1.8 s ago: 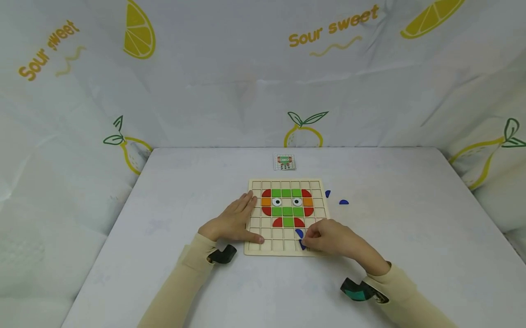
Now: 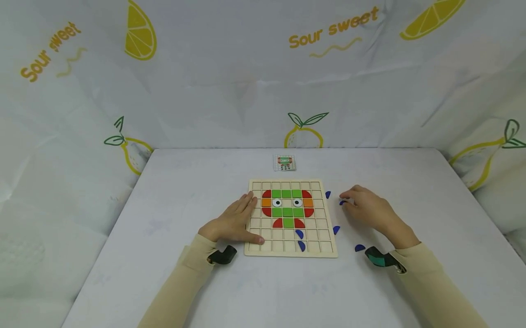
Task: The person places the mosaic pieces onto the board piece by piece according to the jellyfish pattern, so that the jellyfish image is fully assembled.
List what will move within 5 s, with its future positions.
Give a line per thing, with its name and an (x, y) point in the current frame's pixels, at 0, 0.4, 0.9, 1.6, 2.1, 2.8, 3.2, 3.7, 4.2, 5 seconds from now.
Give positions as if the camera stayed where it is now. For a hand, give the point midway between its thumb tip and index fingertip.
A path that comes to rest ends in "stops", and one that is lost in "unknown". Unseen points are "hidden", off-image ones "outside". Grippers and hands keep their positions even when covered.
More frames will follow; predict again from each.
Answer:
blue semicircle mosaic piece: (344, 202) (344, 203) (341, 202) (321, 207) (305, 212) (292, 233) stops
right hand: (349, 203) (349, 207) (347, 205) (326, 207) (311, 215) (295, 230) (294, 233) (294, 234) (298, 225) (333, 189)

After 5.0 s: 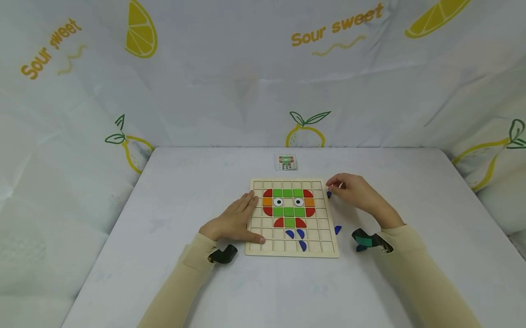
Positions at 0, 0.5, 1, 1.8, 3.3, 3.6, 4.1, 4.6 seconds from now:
blue semicircle mosaic piece: (330, 194) (329, 193) (330, 196) (325, 197) (295, 231) (294, 241) (292, 247) (293, 248)
right hand: (335, 189) (336, 193) (338, 197) (330, 201) (300, 234) (298, 239) (296, 244) (296, 245)

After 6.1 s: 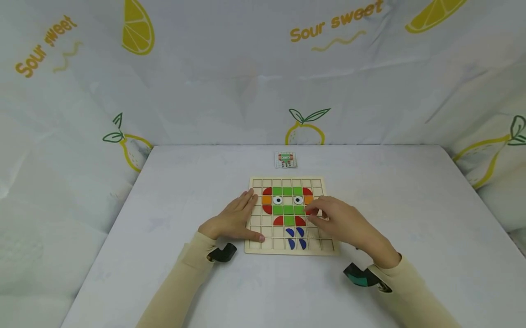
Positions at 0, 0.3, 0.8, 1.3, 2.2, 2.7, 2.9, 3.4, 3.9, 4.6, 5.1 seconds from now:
blue semicircle mosaic piece: (361, 245) (361, 245) (361, 245) (361, 245) (349, 227) (328, 211) (318, 203) (297, 200) (283, 208) (280, 227) (281, 232)
right hand: (315, 219) (335, 215) (356, 230) (366, 250) (352, 232) (333, 214) (324, 208) (302, 201) (287, 207) (284, 225) (282, 229)

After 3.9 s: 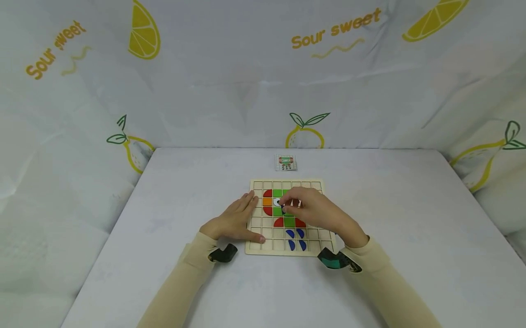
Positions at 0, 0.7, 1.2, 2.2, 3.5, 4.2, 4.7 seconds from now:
blue semicircle mosaic piece: (284, 210) (280, 229) (281, 234) stops
blue semicircle mosaic piece: (337, 229) (337, 229) (337, 229) hidden (336, 230) (334, 225) (334, 213)
right hand: (288, 208) (284, 226) (282, 231) (288, 223) (341, 228) (342, 224) (343, 214)

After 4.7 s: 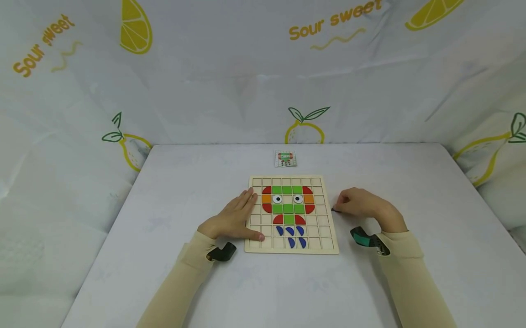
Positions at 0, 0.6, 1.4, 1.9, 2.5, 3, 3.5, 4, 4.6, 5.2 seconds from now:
blue semicircle mosaic piece: (334, 210) (334, 205) (333, 202) (321, 198) (312, 200) (302, 206) (290, 217) (282, 228) (280, 239) (280, 244)
right hand: (344, 211) (341, 206) (341, 205) (326, 197) (317, 199) (307, 205) (294, 219) (286, 228) (285, 238) (283, 241)

